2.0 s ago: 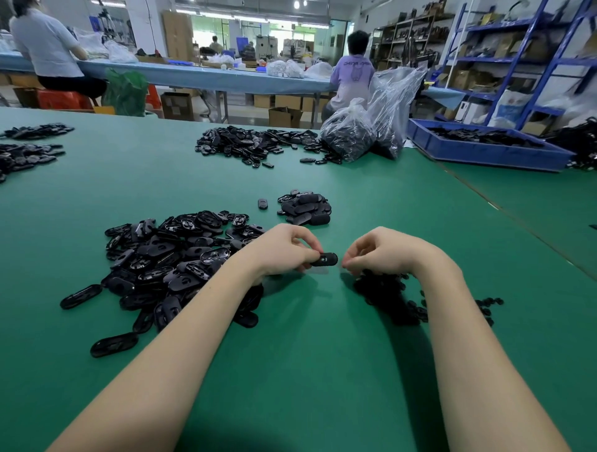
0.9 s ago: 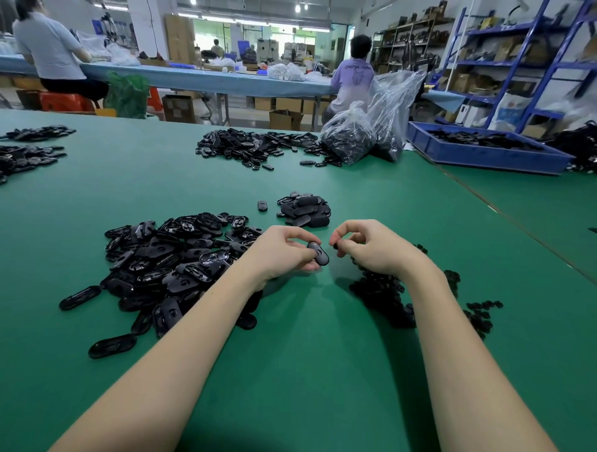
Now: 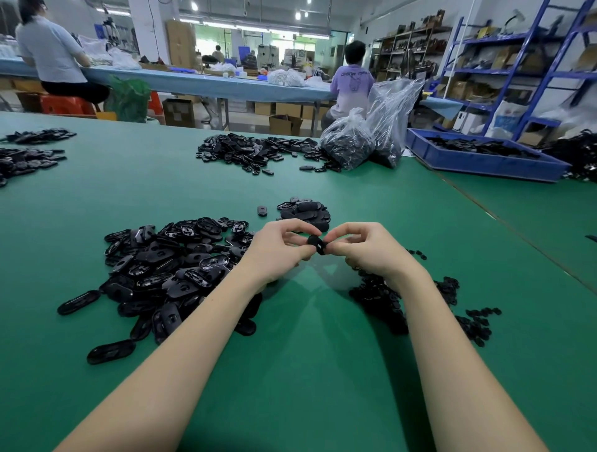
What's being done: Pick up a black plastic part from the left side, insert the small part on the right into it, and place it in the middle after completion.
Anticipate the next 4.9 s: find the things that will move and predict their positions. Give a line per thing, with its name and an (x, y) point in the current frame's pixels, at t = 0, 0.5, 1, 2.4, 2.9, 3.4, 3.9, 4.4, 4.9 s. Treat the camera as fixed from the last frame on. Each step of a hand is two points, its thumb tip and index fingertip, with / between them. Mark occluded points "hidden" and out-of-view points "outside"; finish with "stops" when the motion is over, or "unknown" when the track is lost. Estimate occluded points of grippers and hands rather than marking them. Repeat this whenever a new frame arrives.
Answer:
black oval plastic part: (316, 244) (318, 242) (318, 244) (312, 238) (314, 243) (314, 222) (311, 206) hidden hidden
left hand: (312, 250)/(321, 235) (317, 246)/(324, 233) (316, 250)/(325, 237) (315, 245)/(317, 237) (316, 249)/(317, 242) (314, 224)/(311, 216) (311, 204)/(305, 200) (307, 208)/(306, 225) (290, 221)/(292, 241)
right hand: (326, 248)/(324, 244) (320, 245)/(329, 237) (321, 244)/(328, 237) (319, 242)/(326, 242) (315, 247)/(328, 245) (328, 243)/(331, 241) (325, 248)/(324, 248) (317, 252)/(318, 254) (271, 278)/(271, 270)

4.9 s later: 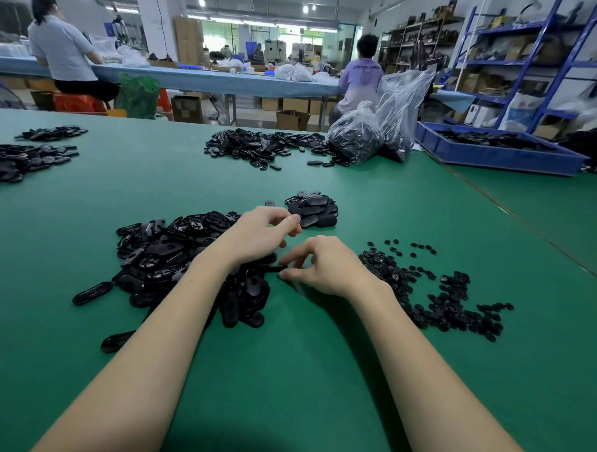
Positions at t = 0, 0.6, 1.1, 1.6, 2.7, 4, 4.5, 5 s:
black oval plastic part: (273, 268) (328, 244) (328, 242) (327, 240) (325, 241) (325, 240) (322, 234) (320, 236)
left hand: (298, 215)/(300, 234) (323, 250)/(332, 233) (325, 245)/(331, 235) (323, 245)/(329, 234) (324, 247)/(325, 235) (323, 247)/(327, 235) (322, 241)/(324, 232) (318, 243)/(320, 235)
right hand: (279, 271)/(278, 264) (336, 241)/(338, 256) (354, 283)/(357, 277) (351, 267)/(355, 265) (336, 239)/(333, 239) (326, 238)/(337, 235) (323, 228)/(329, 237) (325, 235)/(327, 238)

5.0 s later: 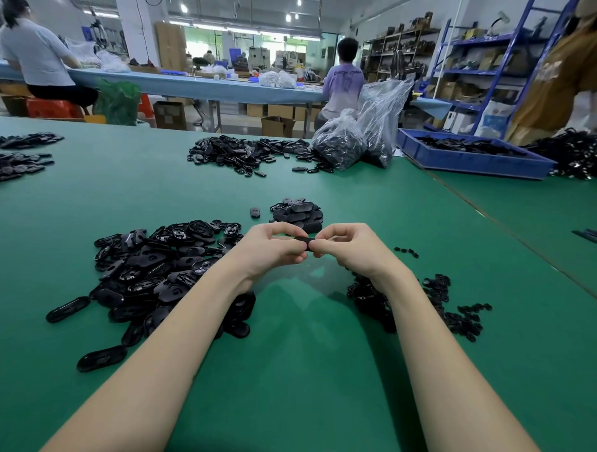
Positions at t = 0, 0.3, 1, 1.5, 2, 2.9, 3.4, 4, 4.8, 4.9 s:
black oval plastic part: (305, 243) (307, 244) (305, 242) (303, 251) (302, 200) hidden hidden hidden hidden hidden
black oval plastic part: hidden hidden hidden hidden hidden hidden (247, 263) (260, 264) (304, 256) (306, 258)
left hand: (303, 250)/(305, 242) (307, 250)/(307, 243) (306, 248)/(305, 241) (300, 255)/(301, 248) (302, 197)/(296, 196) (260, 234)/(283, 243) (225, 231)/(254, 239) (253, 256)/(261, 254) (303, 260)/(305, 250) (304, 261)/(306, 251)
right hand: (309, 242)/(312, 246) (312, 247)/(316, 248) (307, 247)/(321, 249) (312, 248)/(316, 249) (315, 254)/(314, 258) (306, 261)/(305, 265) (251, 269)/(246, 253) (263, 266)/(269, 261) (343, 270)/(347, 272) (345, 283)/(348, 278)

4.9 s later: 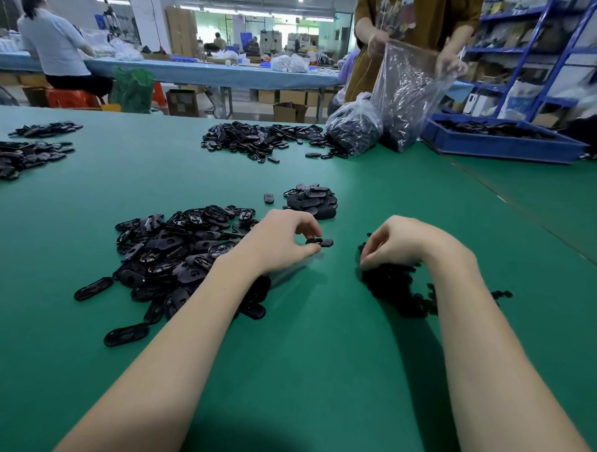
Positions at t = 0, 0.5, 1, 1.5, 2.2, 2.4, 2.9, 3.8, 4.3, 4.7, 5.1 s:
black oval plastic part: (320, 242) (322, 244) (321, 247) (319, 245) (319, 239) (320, 239) (322, 239) (328, 240) (326, 236) (324, 233) (323, 230)
left hand: (319, 245)/(320, 236) (323, 249)/(323, 239) (322, 251)/(321, 243) (321, 250)/(319, 239) (322, 243)/(324, 231) (323, 242)/(321, 222) (328, 245)/(319, 224) (331, 245)/(322, 225) (330, 240)/(320, 222) stops
right hand: (360, 268)/(363, 263) (357, 260)/(360, 261) (338, 235)/(337, 235) (334, 238)/(328, 239) (329, 234)/(327, 234) (322, 235)/(333, 225) (328, 239)/(336, 233) (329, 239)/(334, 234) (331, 239)/(333, 233) (332, 237)/(334, 233) (331, 229)/(333, 226)

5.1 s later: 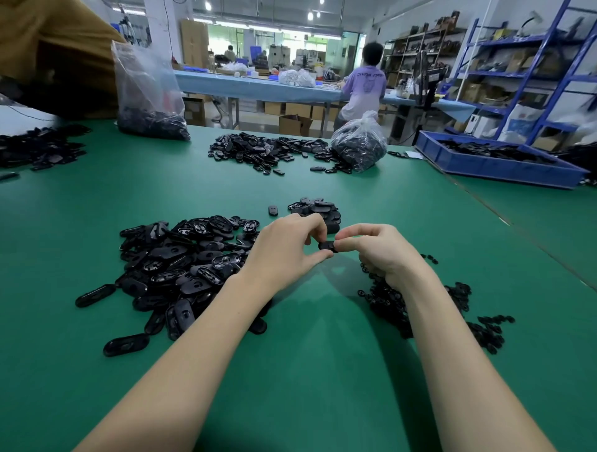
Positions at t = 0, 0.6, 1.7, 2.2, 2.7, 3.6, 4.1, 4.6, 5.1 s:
black oval plastic part: (327, 246) (329, 243) (327, 234) (329, 244) (329, 241) (330, 239) (326, 243) (326, 244) (323, 239)
left hand: (333, 253)/(323, 239) (331, 250)/(329, 238) (328, 245)/(326, 233) (318, 248)/(325, 235) (322, 247)/(326, 234) (326, 238)/(327, 230) (326, 251)/(326, 240) (328, 251)/(328, 241) (320, 246)/(323, 236)
right hand: (336, 246)/(337, 242) (336, 245)/(340, 243) (331, 237)/(335, 237) (330, 242)/(332, 239) (332, 242)/(338, 243) (331, 234)/(335, 240) (331, 246)/(334, 247) (332, 248)/(342, 251) (333, 236)/(337, 236)

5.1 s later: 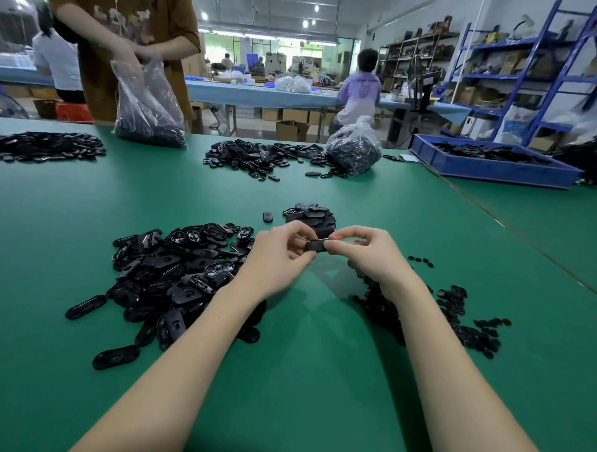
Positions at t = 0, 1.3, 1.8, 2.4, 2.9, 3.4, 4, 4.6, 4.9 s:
black oval plastic part: hidden hidden hidden hidden (251, 292) (269, 273) (326, 244) (322, 248) (319, 246)
left hand: (313, 252)/(316, 242) (270, 227)/(285, 236) (262, 238)/(282, 244) (259, 225)/(279, 235) (278, 225)/(287, 237) (279, 208)/(290, 235) (317, 250)/(326, 233) (313, 255)/(322, 238) (311, 253)/(319, 234)
right hand: (326, 242)/(331, 242) (286, 277)/(289, 270) (267, 283)/(261, 269) (237, 288)/(242, 274) (264, 283)/(267, 277) (267, 278)/(275, 268) (327, 240)/(333, 246) (347, 292)/(353, 288) (336, 257)/(332, 255)

